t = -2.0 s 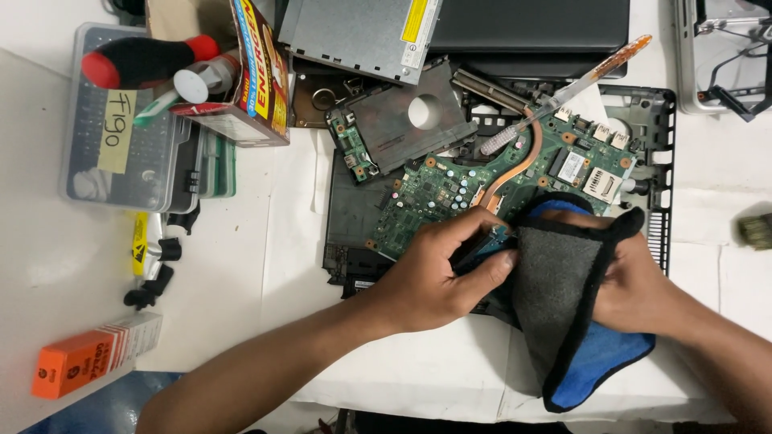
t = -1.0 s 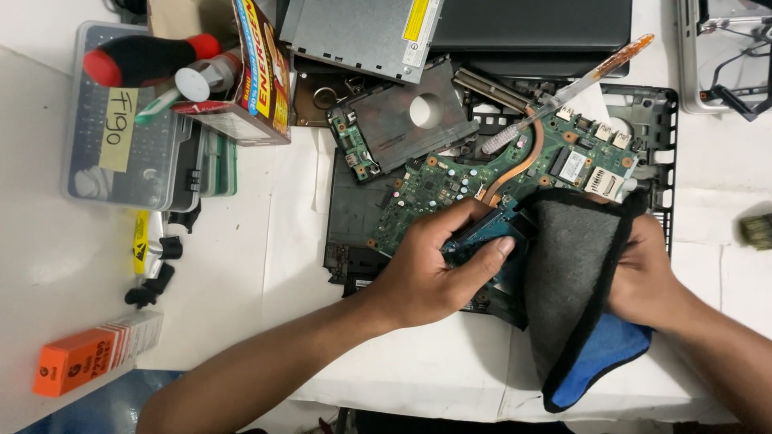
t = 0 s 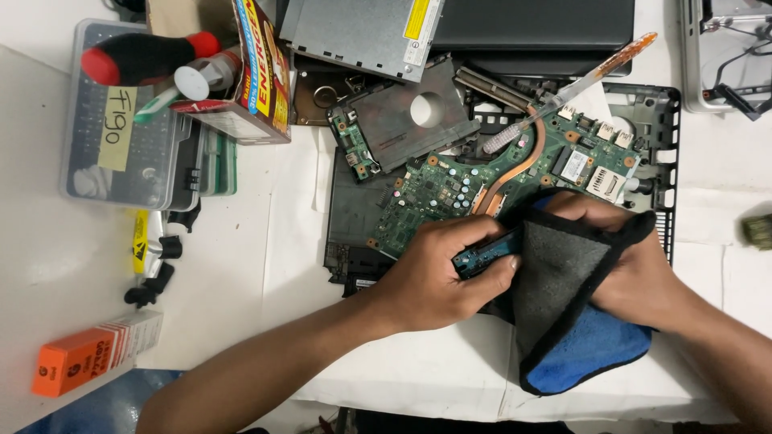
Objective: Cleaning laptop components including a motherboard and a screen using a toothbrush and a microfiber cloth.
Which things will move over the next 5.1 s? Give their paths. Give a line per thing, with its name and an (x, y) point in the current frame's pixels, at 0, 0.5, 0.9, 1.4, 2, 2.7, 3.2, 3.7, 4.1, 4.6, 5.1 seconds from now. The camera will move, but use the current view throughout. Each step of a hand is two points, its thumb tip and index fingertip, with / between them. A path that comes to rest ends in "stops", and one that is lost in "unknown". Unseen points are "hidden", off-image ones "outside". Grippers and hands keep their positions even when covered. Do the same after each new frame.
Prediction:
small teal circuit board: (489, 253) (489, 253) (491, 259) (490, 249) (492, 250) (502, 256) (504, 253) (498, 239) (498, 234) (510, 229) (511, 233)
left hand: (513, 262)/(494, 266) (514, 262)/(496, 264) (517, 268)/(509, 264) (515, 261)/(508, 260) (515, 261)/(509, 255) (519, 268)/(516, 257) (520, 267)/(520, 255) (520, 254)/(516, 248) (518, 251)/(519, 245) (513, 246)/(521, 235) (514, 249)/(522, 234)
right hand: (544, 255)/(540, 238) (543, 254)/(543, 247) (541, 257)/(553, 256) (547, 253)/(556, 254) (544, 257)/(550, 243) (547, 262)/(554, 248) (558, 260)/(554, 252) (560, 268)/(550, 242) (575, 270)/(553, 242) (563, 258)/(563, 230) (558, 261)/(554, 239)

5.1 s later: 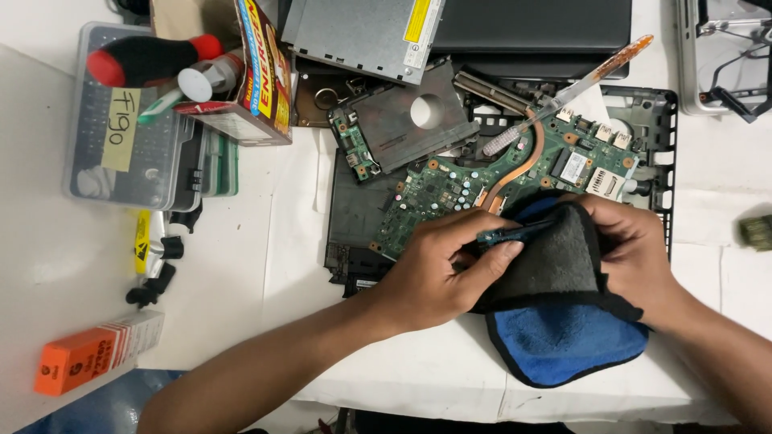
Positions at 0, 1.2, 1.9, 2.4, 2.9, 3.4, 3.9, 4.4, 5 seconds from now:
blue and grey microfiber cloth: (560, 294) (561, 294) (560, 294) (560, 294) (560, 294) (561, 292) (573, 278) (555, 299) (557, 299)
small teal circuit board: (510, 233) (507, 229) (506, 229) (506, 230) (507, 231) (504, 233) (491, 242) stops
left hand: (513, 249)/(521, 234) (509, 245)/(514, 236) (509, 244)/(515, 239) (510, 245)/(514, 240) (511, 248)/(516, 241) (512, 251)/(512, 244) (505, 244)/(501, 255) (513, 253)/(501, 259) (515, 253)/(491, 266)
right hand: (557, 261)/(552, 240) (565, 257)/(562, 249) (565, 257)/(561, 247) (568, 258)/(564, 248) (566, 257)/(562, 245) (565, 258)/(558, 249) (580, 229)/(582, 231) (545, 259)/(538, 235) (553, 259)/(542, 243)

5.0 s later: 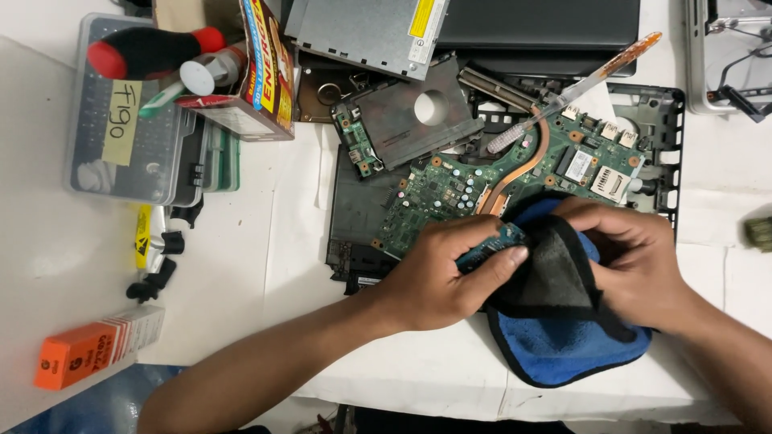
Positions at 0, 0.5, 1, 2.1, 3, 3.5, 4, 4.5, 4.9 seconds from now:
blue and grey microfiber cloth: (561, 299) (560, 299) (566, 287) (561, 300) (560, 300) (631, 264) (544, 293) (530, 272) (536, 273)
small teal circuit board: (492, 246) (491, 242) (496, 240) (492, 244) (492, 244) (505, 233) (482, 190) (463, 174) (472, 179)
left hand: (520, 253)/(495, 266) (516, 248)/(492, 265) (512, 245)/(498, 259) (511, 254)/(496, 267) (512, 252)/(497, 261) (473, 233)/(513, 250) (487, 236)/(510, 223) (465, 226)/(386, 127) (461, 214)/(446, 146)
right hand: (557, 258)/(546, 243) (554, 258)/(550, 247) (583, 235)/(571, 224) (550, 259)/(547, 254) (555, 260)/(552, 251) (620, 204)/(606, 194) (536, 227)/(515, 191) (539, 187)/(513, 153) (526, 201)/(515, 166)

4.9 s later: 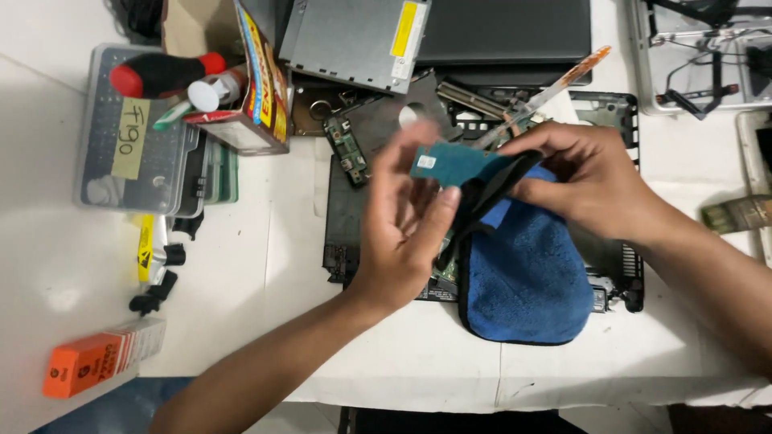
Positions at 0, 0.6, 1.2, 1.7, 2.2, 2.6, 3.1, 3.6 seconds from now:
blue and grey microfiber cloth: (521, 253) (616, 264) (678, 249) outside (637, 101) (632, 144) (703, 86) (668, 120)
small teal circuit board: (458, 169) (598, 124) (558, 115) (430, 85) (589, 55) (576, 29) (490, 154) (513, 59)
left hand: (450, 197)/(434, 139) (584, 178)/(545, 187) (499, 138)/(424, 157) (406, 115)/(357, 111) (550, 77)/(529, 56) (516, 71)/(508, 49) (472, 118)/(432, 115) (470, 116)/(437, 107)
right hand: (508, 189)/(496, 158) (638, 178)/(625, 182) (749, 183)/(662, 178) (651, 29)/(623, 56) outside/(627, 22) (616, 66)/(601, 72) outside/(685, 27) (696, 47)/(674, 51)

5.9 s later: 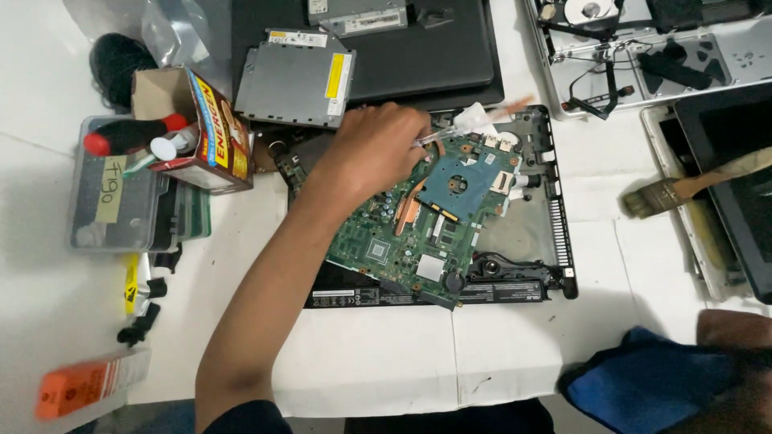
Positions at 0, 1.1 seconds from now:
clear and orange toothbrush: (473, 123) (500, 120)
left hand: (423, 155)/(412, 153) (732, 402)/(716, 395)

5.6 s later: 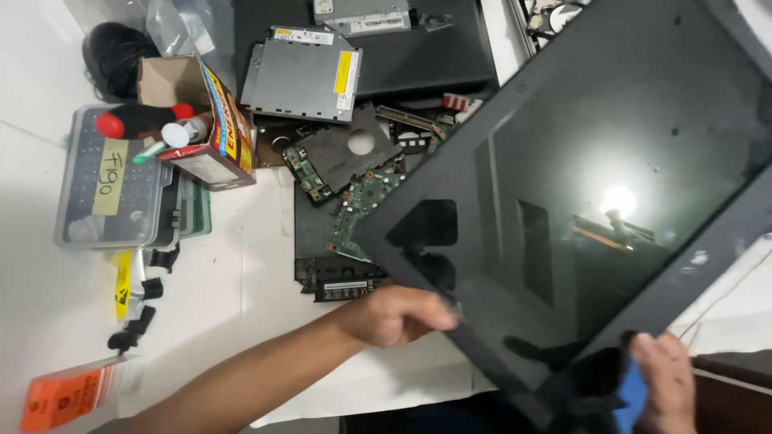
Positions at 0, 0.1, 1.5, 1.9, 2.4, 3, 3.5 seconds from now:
blue and grey microfiber cloth: (609, 395) (583, 394) (584, 210) (490, 235) (467, 215) (439, 198) (412, 202)
black laptop screen: (591, 199) (564, 202) (458, 234) (447, 234) (447, 240) (447, 236) (444, 232)
left hand: (433, 319)/(444, 323) (407, 318)/(403, 328) (337, 260)/(352, 274) (324, 265)/(336, 284) (322, 266)/(333, 289) (342, 271)/(341, 288) (343, 280)/(328, 297)
right hand: (636, 359)/(646, 349) (603, 344)/(611, 366) (573, 279)/(566, 252) (504, 302)/(448, 296) (482, 269)/(442, 248) (411, 199)/(365, 156) (380, 210)/(339, 171)

